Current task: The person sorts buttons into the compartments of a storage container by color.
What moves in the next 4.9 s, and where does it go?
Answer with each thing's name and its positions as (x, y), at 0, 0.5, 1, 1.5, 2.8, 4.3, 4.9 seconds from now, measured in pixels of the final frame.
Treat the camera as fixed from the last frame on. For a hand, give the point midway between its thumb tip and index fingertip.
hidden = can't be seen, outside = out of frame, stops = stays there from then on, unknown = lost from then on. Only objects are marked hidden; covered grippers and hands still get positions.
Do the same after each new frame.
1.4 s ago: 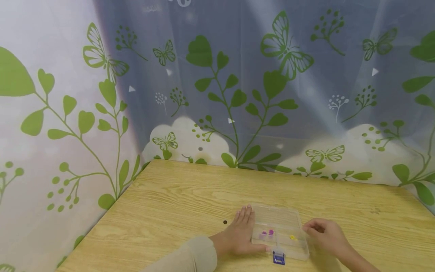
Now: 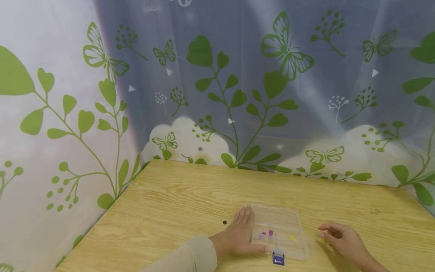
yellow button: hidden hidden hidden hidden (319, 238) (310, 232) (302, 232)
right hand: (313, 226) (316, 228) (315, 232) (315, 233) (316, 230) (308, 226) (301, 225)

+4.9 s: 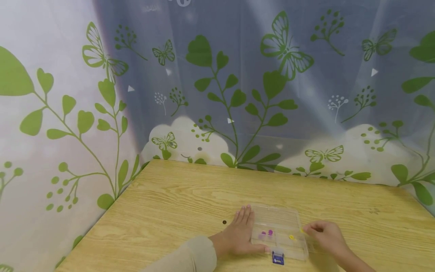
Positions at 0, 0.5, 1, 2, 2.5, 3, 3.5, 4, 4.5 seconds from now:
yellow button: (302, 231) (293, 231) (288, 234) hidden hidden hidden hidden hidden hidden
right hand: (300, 224) (292, 225) (288, 228) (286, 229) (286, 230) (287, 228) (298, 224) (311, 225) (321, 227)

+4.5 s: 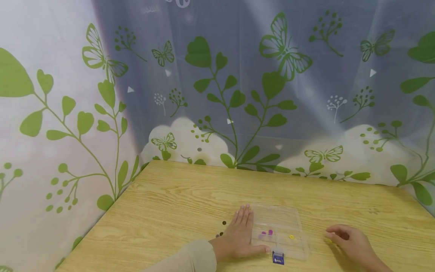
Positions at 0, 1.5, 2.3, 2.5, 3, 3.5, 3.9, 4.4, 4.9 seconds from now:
yellow button: hidden hidden (325, 239) (324, 237) (318, 234) (310, 231) (301, 228) (292, 228) (287, 233)
right hand: (320, 227) (322, 235) (321, 231) (321, 229) (315, 227) (307, 224) (300, 222) (292, 223) (285, 227)

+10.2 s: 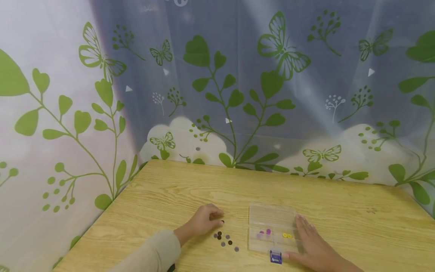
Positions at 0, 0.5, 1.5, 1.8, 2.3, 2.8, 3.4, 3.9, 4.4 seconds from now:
black button: (222, 221) (223, 221) (223, 221) (223, 221) (223, 221) (225, 221) (228, 220) (232, 220) (238, 223)
left hand: (224, 215) (223, 217) (223, 218) (223, 218) (223, 219) (224, 218) (226, 217) (230, 217) (236, 219)

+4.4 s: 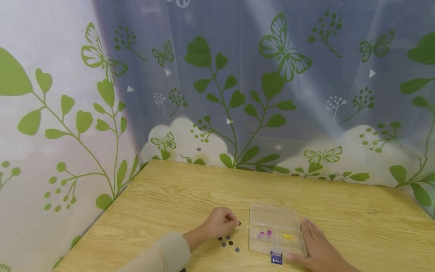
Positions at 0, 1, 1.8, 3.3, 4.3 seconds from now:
black button: (239, 224) (251, 228) (257, 238) (257, 243) (257, 243)
left hand: (237, 220) (247, 223) (253, 232) (244, 229) (233, 237)

